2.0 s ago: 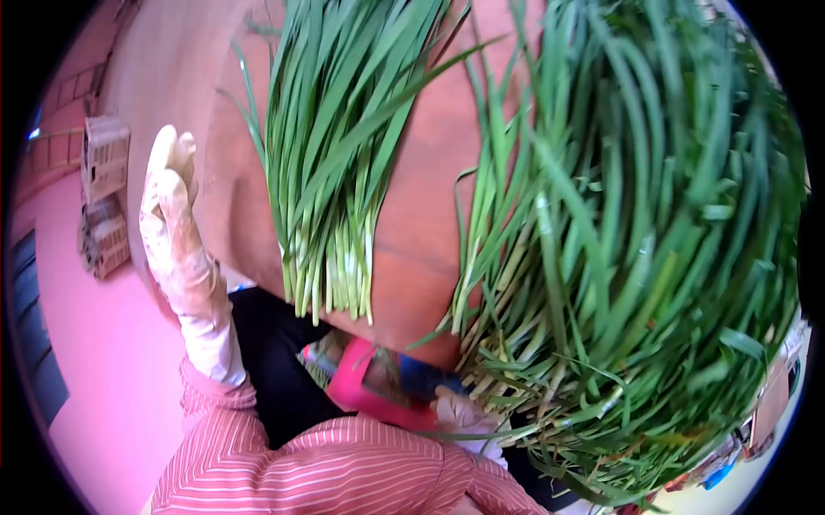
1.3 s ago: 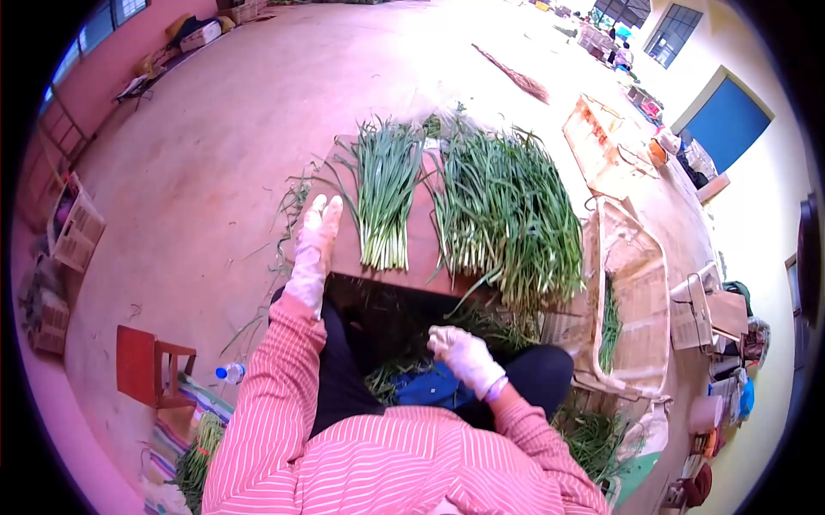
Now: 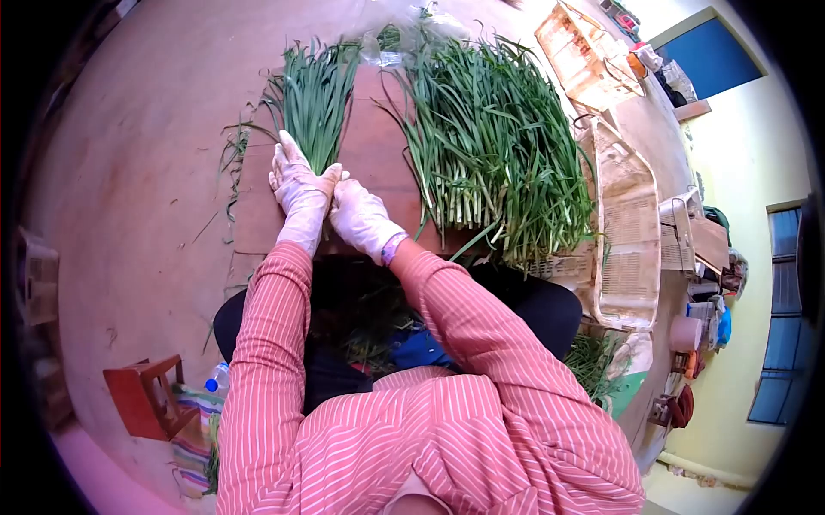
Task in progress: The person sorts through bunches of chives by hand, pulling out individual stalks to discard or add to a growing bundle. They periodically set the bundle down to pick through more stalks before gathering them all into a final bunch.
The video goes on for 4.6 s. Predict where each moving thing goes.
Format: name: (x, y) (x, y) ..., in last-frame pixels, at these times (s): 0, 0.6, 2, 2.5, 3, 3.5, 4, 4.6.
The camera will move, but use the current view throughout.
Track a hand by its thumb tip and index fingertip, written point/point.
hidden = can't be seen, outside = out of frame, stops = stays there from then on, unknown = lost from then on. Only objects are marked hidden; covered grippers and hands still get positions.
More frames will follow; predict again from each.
few loose chive stalks: (420, 167) (409, 166) (377, 222) (369, 221) (361, 217) (357, 221) (268, 147) hidden
left hand: (337, 167)/(277, 133) (362, 185)/(362, 195) (373, 249)/(382, 255) (390, 257)/(395, 266) (384, 243)/(399, 250) (397, 262)/(387, 267) (292, 166)/(291, 170) (304, 159)/(282, 153)
right hand: (336, 198)/(336, 194) (404, 218)/(416, 242) (400, 273)/(397, 295) (403, 286)/(388, 291) (381, 299)/(396, 299) (382, 320)/(396, 322) (390, 290)/(404, 297) (360, 231)/(366, 228)

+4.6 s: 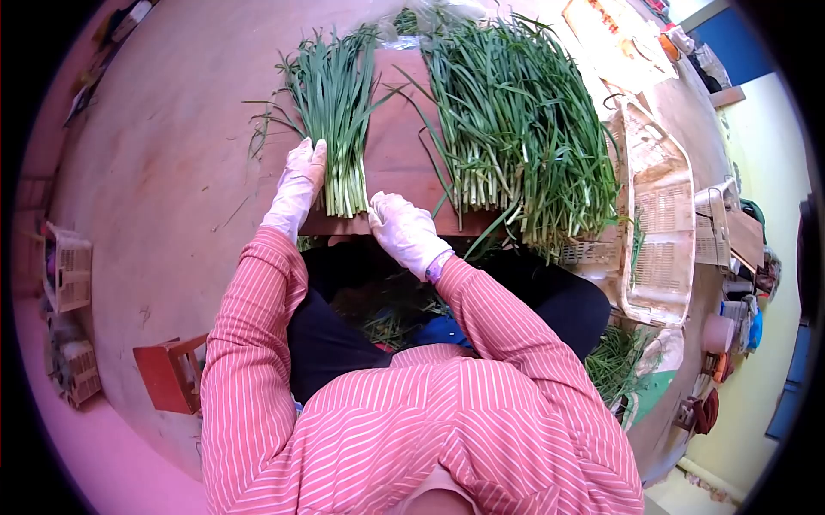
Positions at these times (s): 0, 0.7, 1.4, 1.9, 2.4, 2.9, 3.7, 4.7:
thick bunch of chives: hidden hidden (476, 119) (476, 118) (427, 131) (421, 128) (425, 117) (250, 203)
left hand: (319, 144)/(300, 139) (375, 140)/(320, 99) (497, 143)/(492, 155) (507, 163)/(507, 166) (429, 170)/(436, 168) (417, 167)/(425, 163) (430, 176)/(435, 175) (243, 369)/(251, 298)
right hand: (373, 213)/(380, 209) (502, 254)/(514, 230) (517, 199)/(549, 156) (520, 200)/(549, 155) (490, 190)/(540, 139) (459, 179)/(498, 127) (489, 145)/(478, 109) (462, 168)/(490, 104)

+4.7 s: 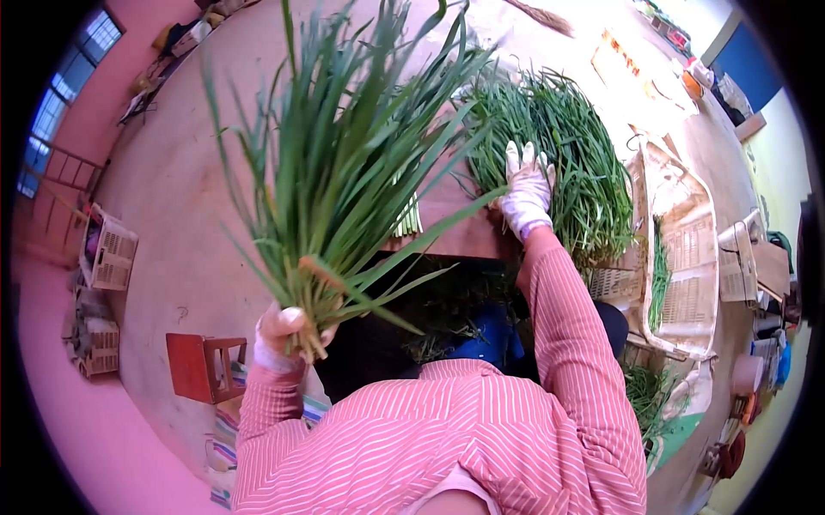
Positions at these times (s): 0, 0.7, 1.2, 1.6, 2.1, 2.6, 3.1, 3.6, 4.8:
thick bunch of chives: (329, 193) (485, 195) (475, 217) (472, 221) (474, 213) (475, 195) (483, 191) (485, 195) (456, 210)
left hand: (295, 322)/(313, 270) (457, 286)/(472, 274) (473, 291)/(474, 282) (467, 286)/(477, 281) (469, 296)/(480, 289) (471, 296)/(474, 277) (469, 299)/(471, 279) (472, 300)/(474, 282) (461, 264)/(463, 266)
right hand: (495, 197)/(517, 143) (471, 255)/(457, 262) (468, 264)/(469, 260) (469, 263)/(469, 264) (511, 270)/(509, 255) (551, 239)/(562, 216) (557, 193)/(562, 171) (547, 185)/(546, 190) (544, 273)/(543, 260)

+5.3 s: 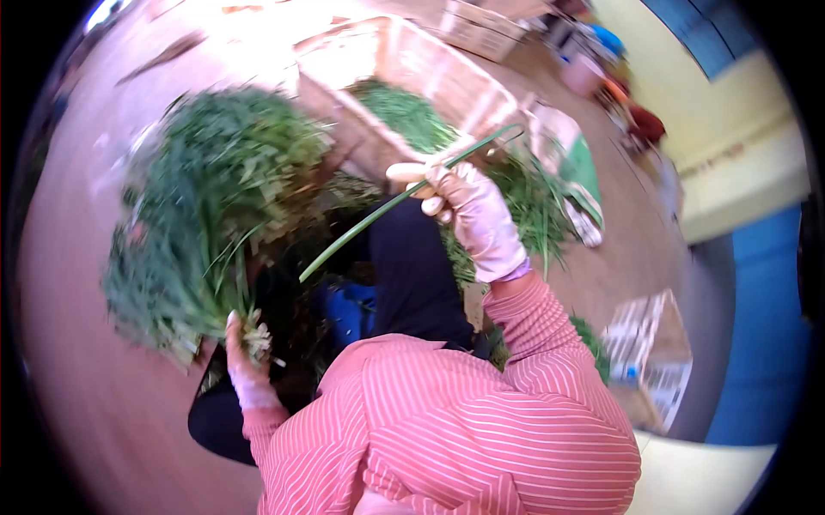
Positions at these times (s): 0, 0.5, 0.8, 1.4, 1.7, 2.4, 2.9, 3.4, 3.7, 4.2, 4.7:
thick bunch of chives: (200, 290) (197, 267) (202, 263) (175, 265) (169, 254) (197, 290) (184, 287) (117, 292) (110, 271) (114, 250) (103, 297)
single long green stalk: (406, 193) (692, 267) hidden hidden hidden hidden hidden hidden hidden hidden hidden
left hand: (231, 320)/(238, 309) (231, 309)/(229, 298) (229, 307)/(234, 296) (197, 302)/(207, 288) (209, 299)/(222, 287) (255, 330)/(254, 317) (262, 343)/(242, 325) (168, 321)/(129, 300) (143, 287)/(107, 256) (155, 260)/(125, 235) (140, 274)/(107, 257)
right hand: (436, 162)/(408, 174) (709, 283)/(695, 281) (644, 281)/(635, 279) (452, 200)/(449, 196) (375, 216)/(366, 213) (223, 283)/(226, 288) (175, 275)/(179, 296) (121, 301)/(120, 297) (123, 292)/(119, 276) (107, 286)/(102, 278) (78, 325)/(58, 299)

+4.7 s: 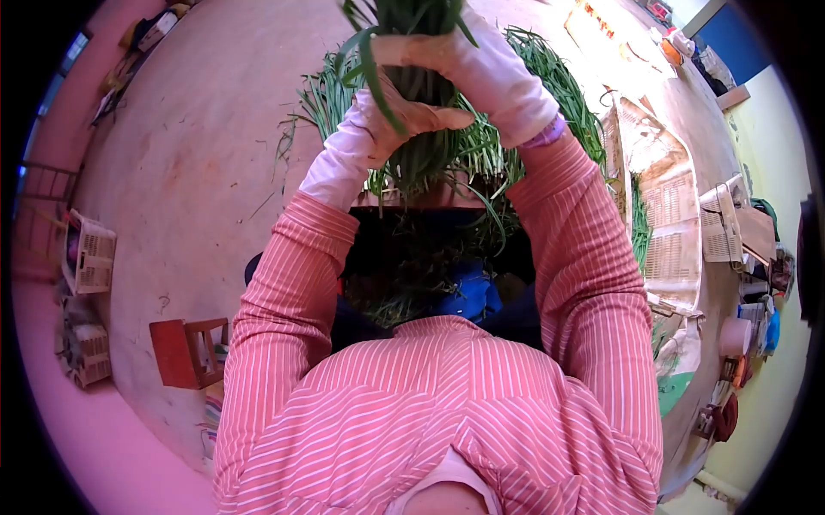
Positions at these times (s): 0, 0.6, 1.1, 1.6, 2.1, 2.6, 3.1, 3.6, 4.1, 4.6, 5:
thick bunch of chives: (419, 84) (287, 117) (266, 216) (238, 246) (238, 251) (246, 266) (233, 282) (233, 301) (232, 306) (220, 331) (231, 349)
left hand: (463, 117)/(442, 65) (328, 111)/(332, 91) (189, 169)/(196, 165) (151, 233)/(150, 197) (163, 272)/(143, 271) (190, 308)/(162, 290) (186, 311)/(150, 277) (131, 327)/(121, 307) (120, 364)/(128, 369) (106, 392)/(116, 423) (117, 409)/(128, 445)
right hand: (392, 65)/(378, 18) (381, 225)/(422, 121) (444, 232)/(451, 251) (429, 224)/(451, 190) (443, 227)/(444, 226) (362, 253)/(356, 224) (392, 277)/(387, 257) (389, 302)/(390, 290) (404, 278)/(394, 278) (425, 247)/(434, 223) (433, 231)/(437, 221)

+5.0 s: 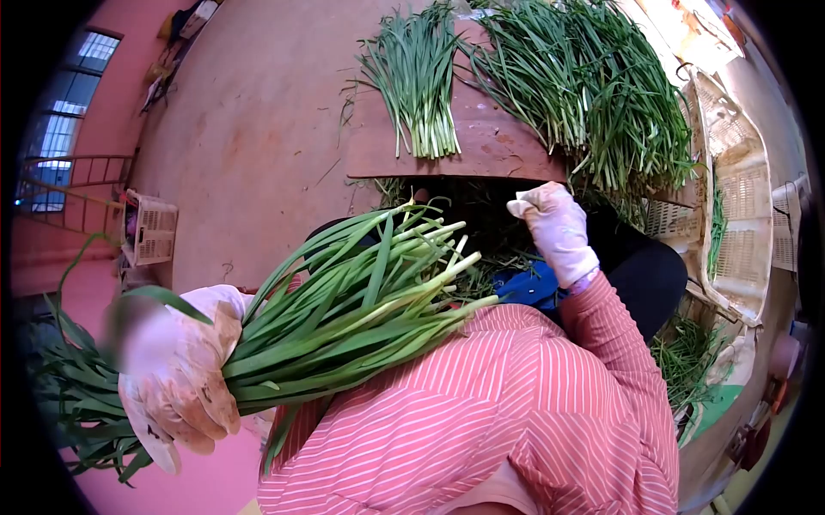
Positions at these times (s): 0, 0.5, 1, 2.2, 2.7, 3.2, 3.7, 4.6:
thick bunch of chives: (277, 341) (297, 354) (308, 346) (365, 64) (384, 123) (324, 186) (326, 199) (335, 203)
left hand: (152, 404)/(161, 441) (156, 398)/(164, 434) (158, 393)/(163, 430) (435, 57)/(425, 6) (424, 116)/(440, 64) (263, 151)/(264, 136) (264, 166)/(263, 154) (276, 166)/(281, 156)
right hand: (509, 207)/(514, 196) (460, 256)/(438, 246) (456, 220)/(459, 216) (384, 248)/(403, 67) (398, 193)/(380, 147) (534, 147)/(522, 140) (493, 184)/(492, 196) (447, 233)/(450, 199)

